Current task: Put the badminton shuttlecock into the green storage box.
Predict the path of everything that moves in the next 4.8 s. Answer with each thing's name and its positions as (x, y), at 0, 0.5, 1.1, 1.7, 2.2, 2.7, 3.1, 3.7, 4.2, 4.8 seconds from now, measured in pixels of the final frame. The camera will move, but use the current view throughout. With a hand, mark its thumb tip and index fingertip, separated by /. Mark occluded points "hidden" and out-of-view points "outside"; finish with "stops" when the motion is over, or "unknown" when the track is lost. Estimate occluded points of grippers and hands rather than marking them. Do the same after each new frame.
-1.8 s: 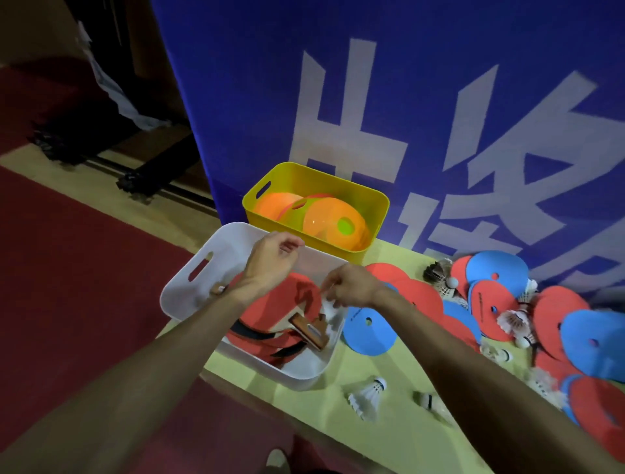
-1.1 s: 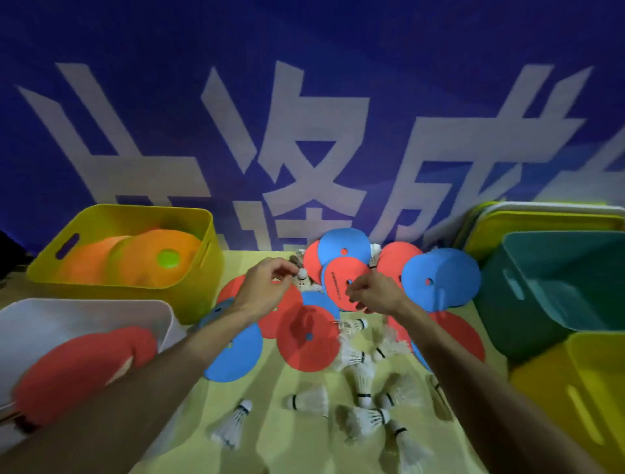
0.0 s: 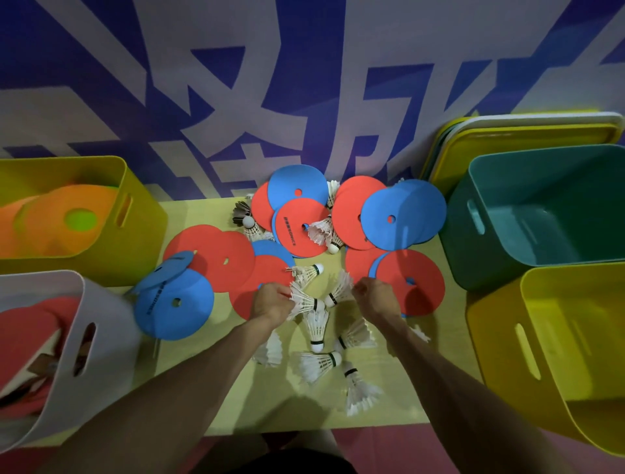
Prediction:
white shuttlecock: (305, 303) (281, 291) (358, 206) (555, 200) (524, 249) hidden hidden hidden hidden hidden
white shuttlecock: (340, 290) (333, 268) (417, 215) (588, 211) (520, 226) hidden hidden hidden hidden hidden
white shuttlecock: (316, 329) (316, 329) (316, 329) (316, 329) (316, 329) (316, 329) (316, 328) (319, 291) (415, 214) (536, 227)
white shuttlecock: (355, 336) (355, 336) (355, 336) (355, 336) (355, 336) (355, 336) (355, 336) (352, 278) (479, 175) (579, 222)
left hand: (290, 305)/(289, 296) (267, 282)/(272, 273) (334, 205)/(337, 195) (521, 201)/(526, 192) (436, 200)/(442, 190) (328, 291)/(329, 283) (314, 319)/(320, 302) (312, 282)/(317, 267) (400, 198)/(403, 184) (514, 202)/(526, 190)
right hand: (355, 288)/(354, 291) (348, 270)/(348, 278) (439, 196)/(432, 198) (604, 198)/(593, 196) (509, 188)/(498, 183) (369, 289)/(372, 288) (363, 326)/(359, 308) (369, 273)/(360, 258) (496, 178)/(508, 153) (591, 216)/(613, 204)

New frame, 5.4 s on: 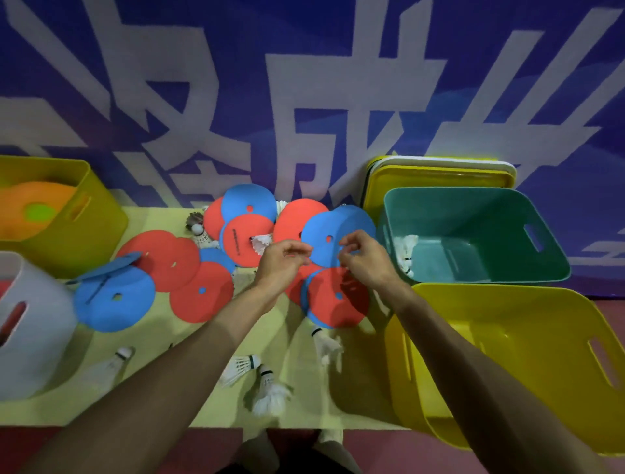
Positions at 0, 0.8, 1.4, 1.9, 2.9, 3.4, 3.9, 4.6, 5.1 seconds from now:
white shuttlecock: (240, 367) (245, 365) (257, 345) (318, 240) (410, 253) hidden hidden hidden hidden
white shuttlecock: (326, 345) (321, 341) (315, 314) (363, 219) (425, 267) hidden hidden hidden hidden
white shuttlecock: (176, 346) (176, 346) (176, 346) (176, 346) (176, 346) (176, 346) (189, 343) (193, 336) (230, 294)
white shuttlecock: (270, 393) (270, 393) (270, 393) (270, 393) (270, 393) (270, 393) (270, 393) (276, 332) (282, 269)
left hand: (304, 262)/(310, 250) (237, 353)/(230, 348) (246, 343)/(252, 329) (312, 240)/(319, 223) (362, 224)/(377, 218) (234, 277)/(240, 267) (201, 348)/(188, 336) (194, 344)/(181, 339) (213, 299)/(217, 293)
right hand: (341, 254)/(340, 244) (325, 339)/(336, 341) (326, 310)/(333, 297) (379, 218)/(389, 205) (413, 221)/(415, 213) (284, 286)/(281, 282) (297, 396)/(278, 364) (279, 322)/(279, 319) (290, 262)/(290, 262)

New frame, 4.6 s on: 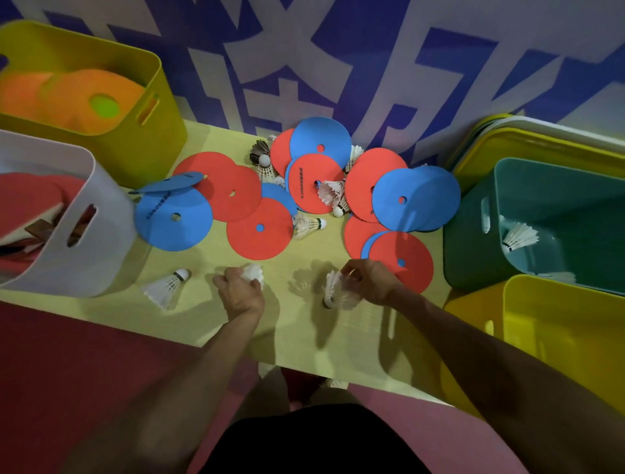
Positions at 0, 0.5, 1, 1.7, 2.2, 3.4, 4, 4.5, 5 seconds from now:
white shuttlecock: (252, 275) (299, 241) (441, 180) (523, 205) hidden hidden hidden hidden hidden
white shuttlecock: (339, 289) (364, 228) (516, 170) (563, 254) hidden hidden hidden hidden hidden
white shuttlecock: (309, 225) (309, 225) (309, 225) (309, 225) (309, 225) (310, 221) (366, 174) (545, 199) (525, 222)
white shuttlecock: (330, 193) (330, 193) (330, 193) (330, 193) (330, 193) (325, 193) (416, 129) (601, 188) (544, 250)
left hand: (253, 283)/(239, 275) (281, 243)/(284, 237) (418, 180)/(423, 173) (479, 180)/(485, 178) (321, 197)/(327, 190) (300, 216)/(296, 204) (358, 165)/(357, 148) (541, 185)/(552, 169) (481, 177)/(494, 172)
right hand: (344, 280)/(343, 277) (372, 221)/(374, 221) (531, 176)/(526, 172) (569, 179)/(564, 177) (391, 169)/(394, 167) (341, 183)/(332, 176) (437, 138)/(436, 126) (612, 206)/(623, 195) (566, 171)/(565, 157)

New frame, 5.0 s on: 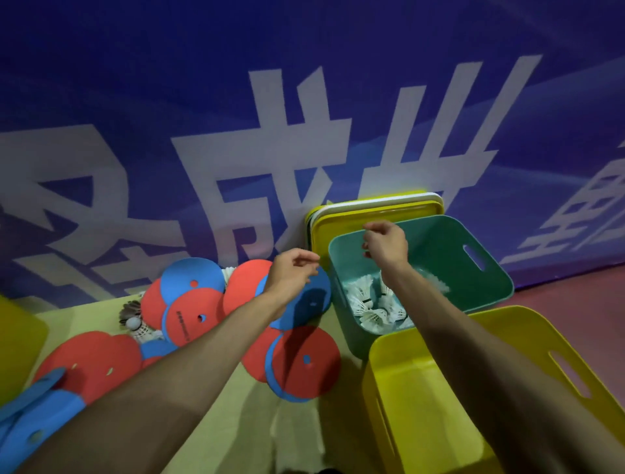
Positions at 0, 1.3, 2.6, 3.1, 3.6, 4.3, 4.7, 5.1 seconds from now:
white shuttlecock: hidden (232, 331) (187, 283) (185, 252) (307, 244) (370, 308) hidden hidden
white shuttlecock: (228, 275) (228, 275) (227, 277) (221, 240) (347, 231) (387, 269) hidden hidden
left hand: (312, 267)/(318, 260) (234, 332)/(234, 333) (189, 295)/(182, 291) (193, 267)/(188, 263) (309, 266)/(304, 261) (332, 263)/(330, 253) (242, 293)/(250, 287) (166, 325)/(170, 319)
right hand: (370, 236)/(363, 227) (244, 286)/(225, 277) (228, 266)/(232, 269) (234, 231)/(234, 230) (362, 220)/(362, 224) (396, 235)/(388, 230) (291, 243)/(284, 245) (216, 279)/(208, 284)

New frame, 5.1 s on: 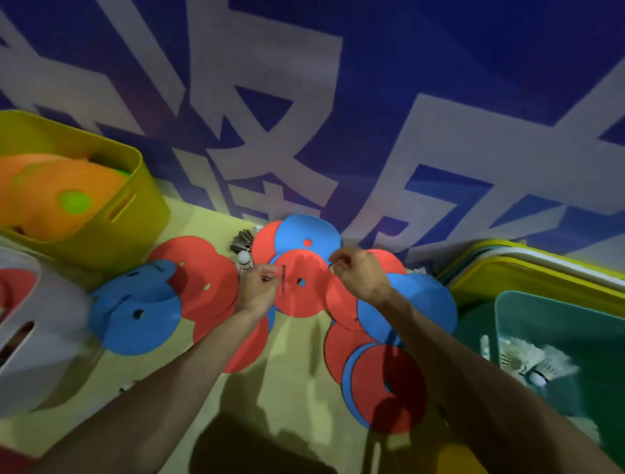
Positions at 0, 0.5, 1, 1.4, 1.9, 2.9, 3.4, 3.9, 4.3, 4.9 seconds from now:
white shuttlecock: (244, 258) (245, 260) (214, 252) (210, 246) (214, 230) (511, 327) (546, 405) hidden hidden hidden
white shuttlecock: (252, 273) (252, 273) (259, 273) (264, 272) (272, 269) (597, 325) (574, 396) hidden hidden hidden
left hand: (274, 280)/(278, 274) (252, 264)/(248, 256) (201, 250)/(198, 253) (197, 253)/(200, 257) (216, 249)/(217, 242) (496, 348)/(494, 347) (513, 353)/(522, 347) (337, 277)/(347, 272) (238, 260)/(242, 253) (231, 237)/(231, 232)
right hand: (344, 263)/(331, 262) (314, 273)/(304, 272) (260, 276)/(254, 268) (270, 289)/(272, 283) (274, 253)/(276, 249) (621, 326)/(616, 318) (614, 359)/(593, 343) (411, 267)/(398, 259) (305, 245)/(294, 244) (250, 234)/(245, 221)

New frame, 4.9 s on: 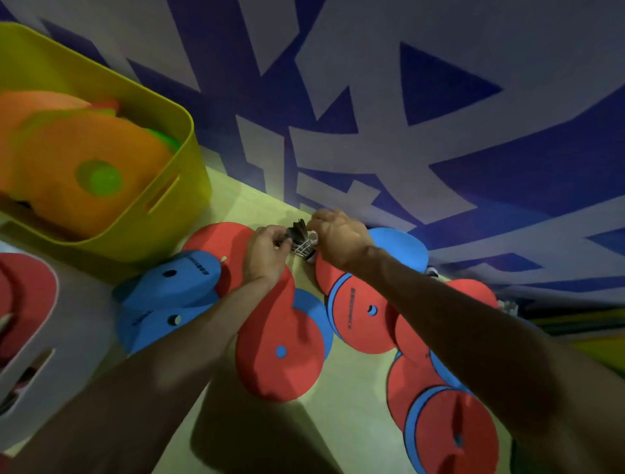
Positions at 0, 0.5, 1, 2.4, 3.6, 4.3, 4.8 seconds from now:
black shuttlecock: (301, 240) (289, 220) (400, 227) outside stops
white shuttlecock: (313, 236) (318, 210) (490, 252) outside hidden hidden hidden
red flat marker disc: (430, 323) (430, 323) (430, 323) (430, 323) (402, 341) (385, 320) (371, 311)
blue flat marker disc: (451, 369) (451, 369) (451, 369) (451, 369) (482, 378) (395, 443) (395, 443)
blue flat marker disc: (512, 356) (512, 356) (512, 356) (512, 356) (510, 377) (451, 379) (443, 361)
left hand: (288, 241)/(287, 234) (280, 226)/(277, 226) (390, 248)/(386, 242) (489, 348)/(498, 340) (399, 320)/(410, 304) (403, 305)/(415, 298) (447, 313)/(452, 292)
right hand: (316, 245)/(308, 225) (338, 215)/(324, 208) (539, 269)/(522, 262) outside/(615, 359) (516, 343)/(502, 345) (448, 367)/(439, 372) (493, 352)/(516, 321)

